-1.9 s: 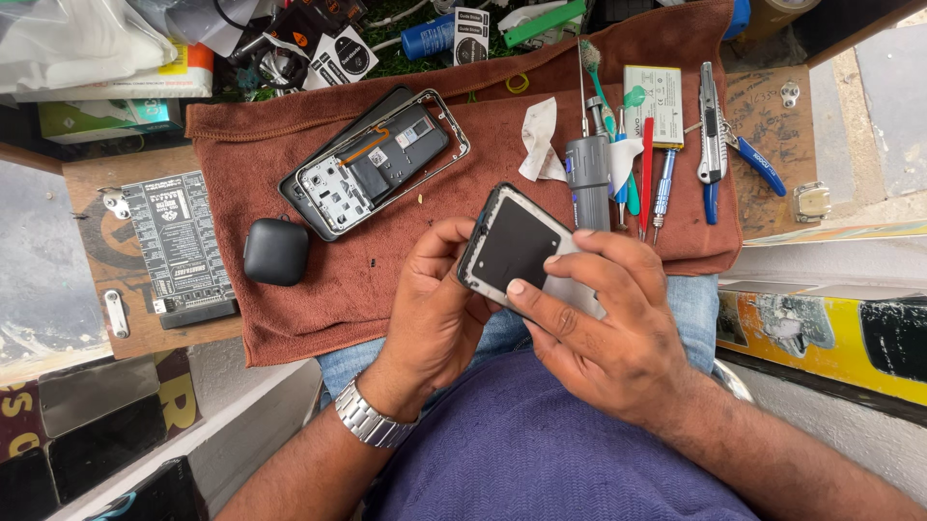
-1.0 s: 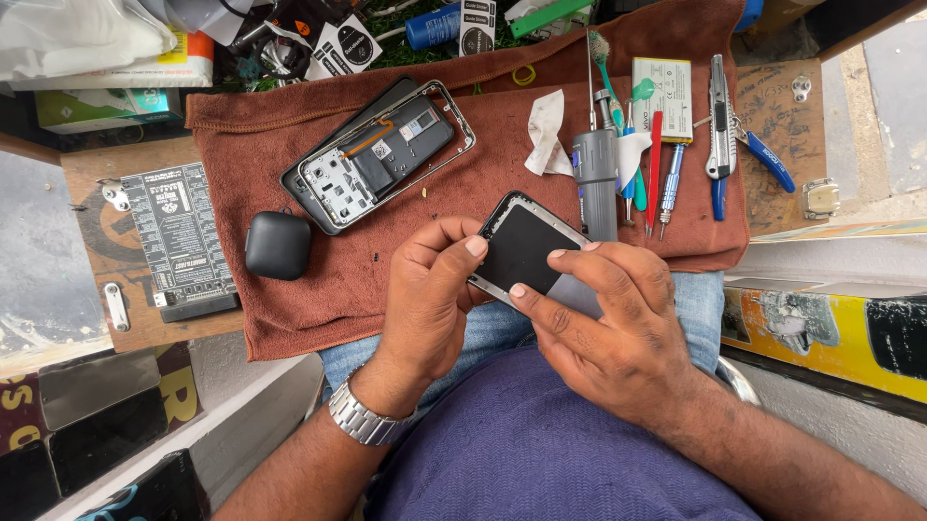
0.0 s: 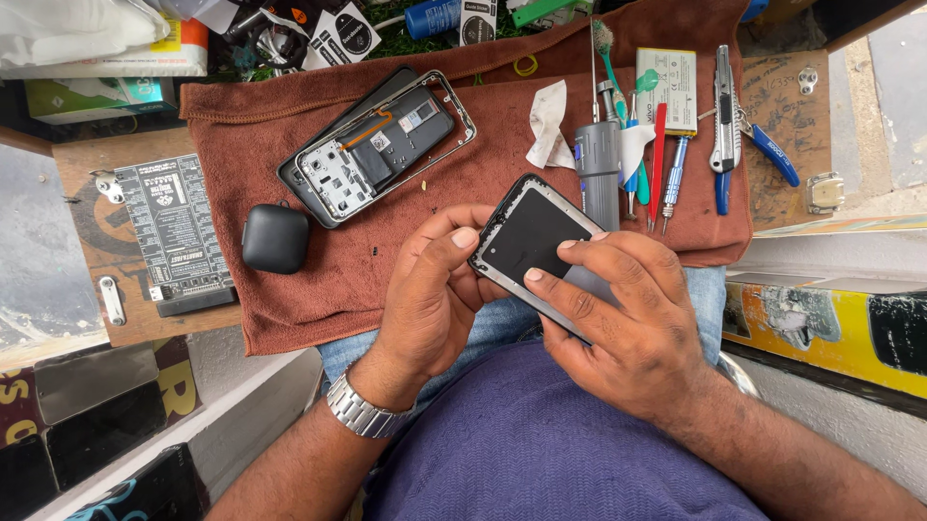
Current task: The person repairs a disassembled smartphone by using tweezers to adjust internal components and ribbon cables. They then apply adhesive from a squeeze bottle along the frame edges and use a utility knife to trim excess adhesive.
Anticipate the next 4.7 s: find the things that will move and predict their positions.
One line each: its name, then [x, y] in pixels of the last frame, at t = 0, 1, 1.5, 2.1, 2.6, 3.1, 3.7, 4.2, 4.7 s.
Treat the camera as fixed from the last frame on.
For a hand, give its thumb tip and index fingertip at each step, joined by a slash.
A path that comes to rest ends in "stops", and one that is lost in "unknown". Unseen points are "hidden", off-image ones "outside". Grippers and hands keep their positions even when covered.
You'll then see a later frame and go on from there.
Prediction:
opened smartphone chassis: [556, 259] [550, 268] [554, 267] [560, 287] [522, 281] [515, 302] [537, 333] [545, 340] [547, 342]
red tweezers: [658, 164] [658, 164] [658, 164] [658, 164] [658, 164] [662, 151] [732, 171] [717, 193] [639, 151]
left hand: [466, 230]/[500, 220] [472, 232]/[489, 232] [477, 230]/[501, 235] [505, 259]/[498, 196] [491, 244]/[487, 185] [475, 248]/[465, 182] [519, 287]/[521, 221] [534, 306]/[533, 222] [537, 306]/[541, 218]
right hand: [543, 318]/[531, 282] [542, 326]/[525, 290] [546, 324]/[528, 289] [603, 278]/[554, 250] [561, 270]/[542, 231] [644, 180]/[666, 154] [705, 202]/[717, 161] [640, 242]/[640, 218] [620, 203]/[602, 192]

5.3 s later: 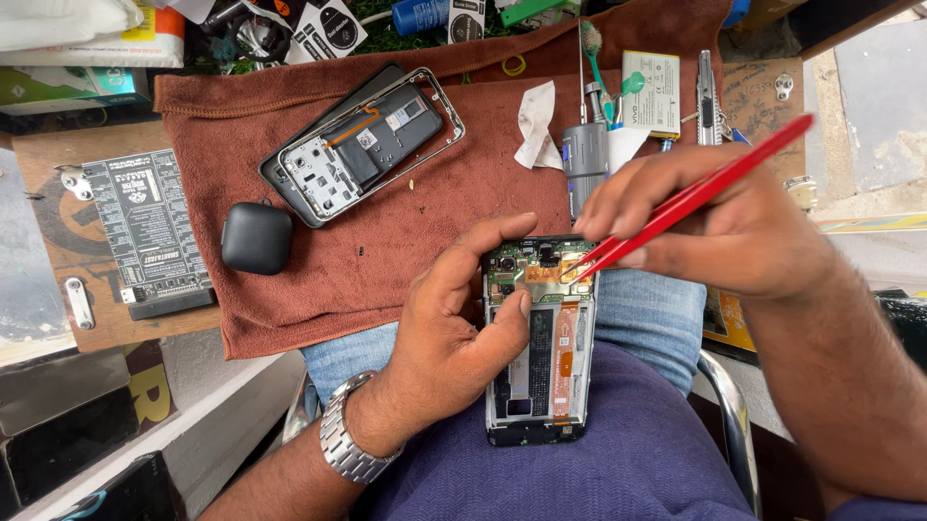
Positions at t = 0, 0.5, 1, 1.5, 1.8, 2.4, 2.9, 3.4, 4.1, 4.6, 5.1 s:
opened smartphone chassis: [539, 340] [539, 342] [538, 343] [538, 346] [540, 345] [535, 349] [529, 356] stops
red tweezers: [691, 197] [710, 250] [704, 267] [720, 249] [707, 255] [675, 261] [724, 314] [711, 333] [713, 338] [730, 224] [682, 199]
left hand: [526, 303]/[526, 220] [526, 309]/[519, 221] [526, 309]/[522, 233] [519, 312]/[532, 274] [519, 313]/[533, 276] [519, 295]/[511, 245] [500, 281]/[507, 270] [504, 284]/[510, 268] [512, 289]/[514, 268] [511, 281]/[512, 264] [509, 280]/[512, 261]
right hand: [633, 256]/[633, 230] [637, 277]/[645, 250] [620, 293]/[627, 271] [636, 263]/[645, 247] [625, 264]/[631, 249] [593, 275]/[602, 256] [616, 304]/[630, 291] [607, 328]/[623, 303] [593, 312]/[608, 294] [654, 243]/[668, 231] [665, 207]/[666, 208]

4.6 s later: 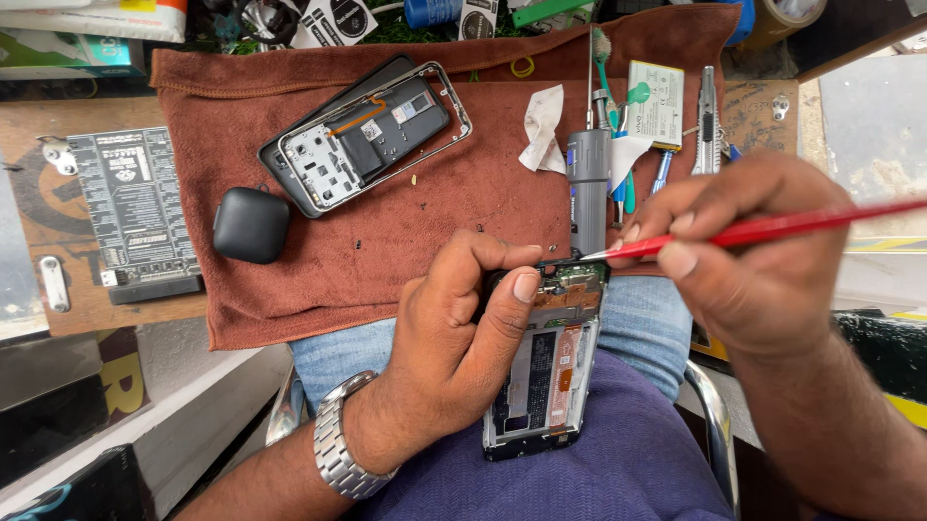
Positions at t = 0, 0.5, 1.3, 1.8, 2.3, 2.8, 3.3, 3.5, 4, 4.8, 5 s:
red tweezers: [753, 232] [700, 206] [755, 384] [720, 409] [721, 406] [699, 407] [718, 394] [733, 359] [734, 365] stops
left hand: [527, 278]/[526, 262] [524, 278]/[525, 259] [540, 305]/[540, 275] [541, 300]/[539, 275] [539, 297]/[538, 274] [538, 296]/[538, 274] [539, 293]/[541, 272] [543, 304]/[541, 277] stops
right hand: [670, 248]/[685, 236] [679, 214]/[678, 215] [654, 390]/[658, 318] [632, 400]/[631, 338] [629, 399]/[634, 333] [610, 382]/[626, 335] [622, 382]/[630, 324] [642, 364]/[652, 306] [619, 363]/[641, 320] [628, 360]/[651, 320] [633, 363]/[659, 323]

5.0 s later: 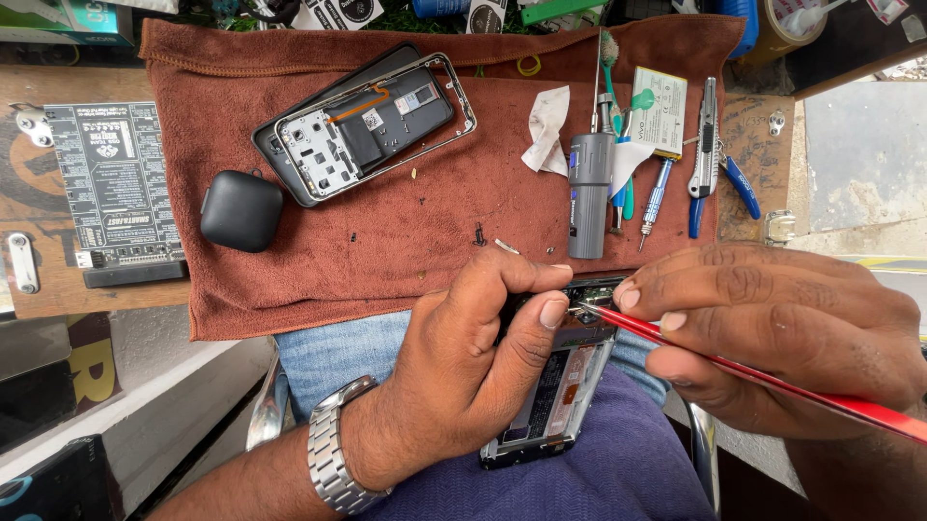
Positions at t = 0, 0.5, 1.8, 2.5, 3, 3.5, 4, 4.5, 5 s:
opened smartphone chassis: [549, 370] [549, 370] [552, 374] [548, 373] [534, 355] [527, 369] [526, 366] [530, 364] [533, 371]
red tweezers: [760, 378] [755, 387] [697, 420] [664, 276] [762, 273] [739, 319] [725, 296] [740, 291] [738, 310]
left hand: [554, 309]/[553, 278] [553, 307]/[554, 281] [558, 311]/[555, 282] [556, 304]/[558, 275] [532, 289]/[531, 245] [524, 290]/[498, 280] [507, 272]/[496, 282] [526, 316]/[525, 240] [538, 313]/[501, 315]
right hand: [651, 368]/[678, 329] [634, 373]/[661, 330] [591, 325]/[609, 300] [579, 289]/[591, 281] [604, 284]/[585, 245] [593, 311]/[579, 263] [594, 307]/[574, 258] [600, 304]/[579, 258] [608, 322]/[592, 273]

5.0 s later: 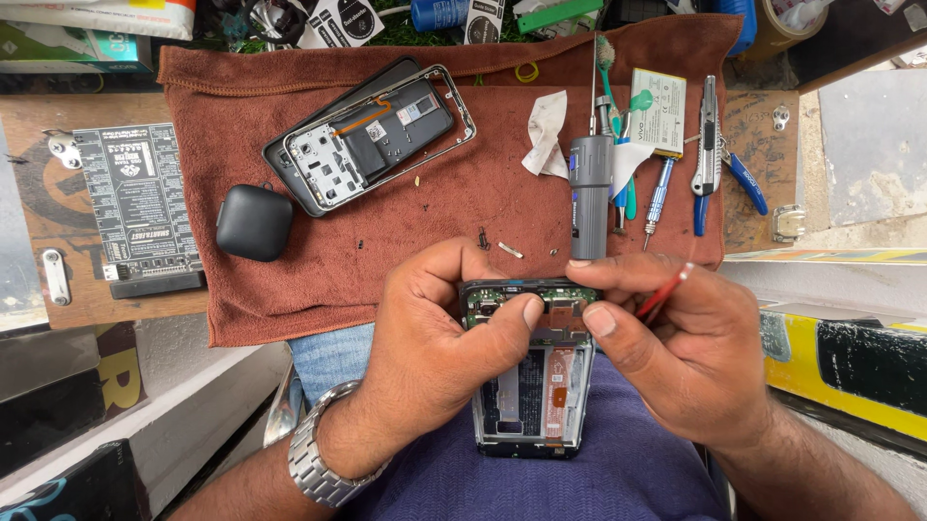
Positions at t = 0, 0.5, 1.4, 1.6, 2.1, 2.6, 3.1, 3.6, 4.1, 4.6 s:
opened smartphone chassis: [530, 368] [535, 343] [502, 338] [508, 339] [473, 305] [496, 324] [524, 347] [531, 357] stops
red tweezers: [658, 297] [655, 251] [691, 235] [685, 238] [663, 173] [671, 159] stops
white tissue wipe: [630, 161] [630, 161] [630, 161] [630, 161] [630, 161] [620, 166] [698, 296] [632, 263] [686, 285] [674, 284]
left hand: [533, 312]/[497, 314] [551, 296]/[496, 212] [461, 288]/[576, 305] [468, 288]/[584, 305] [407, 277]/[548, 245] [438, 451]/[596, 386] [501, 324]/[586, 256] [539, 359]/[590, 265] [521, 329]/[588, 271] [538, 356]/[596, 273]
right hand: [603, 319]/[586, 272] [592, 280]/[583, 226] [628, 266]/[598, 242] [631, 258]/[594, 245] [646, 188]/[657, 170] [626, 160]/[633, 156] [714, 254]/[708, 236] [592, 291]/[613, 267] [660, 282]/[682, 258] [619, 285]/[632, 259]

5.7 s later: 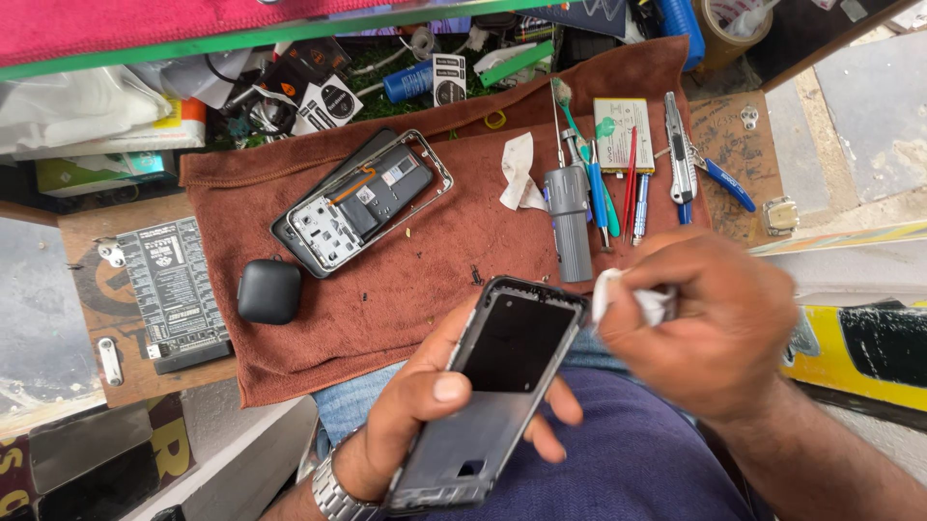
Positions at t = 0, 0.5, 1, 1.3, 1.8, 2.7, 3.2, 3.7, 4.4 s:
opened smartphone chassis: [488, 395] [503, 400] [519, 405] [529, 409] [470, 325] [535, 291] [469, 282] [523, 336] [459, 385]
white tissue wipe: [626, 301] [667, 224] [675, 166] [670, 156] [674, 144] [730, 172] [730, 172] [730, 172] hidden
left hand: [459, 378]/[550, 311] [503, 466]/[670, 440] [492, 470]/[664, 431] [463, 341]/[624, 332] [396, 271]/[516, 232] [553, 324]/[528, 287] [495, 268]/[449, 210] [450, 238]/[535, 198] [409, 284]/[515, 256]
right hand: [610, 276]/[629, 268] [694, 203]/[684, 190] [658, 190]/[685, 140] [645, 190]/[666, 145] [651, 196]/[660, 157] [570, 261]/[571, 257] [786, 68]/[841, 45] unknown

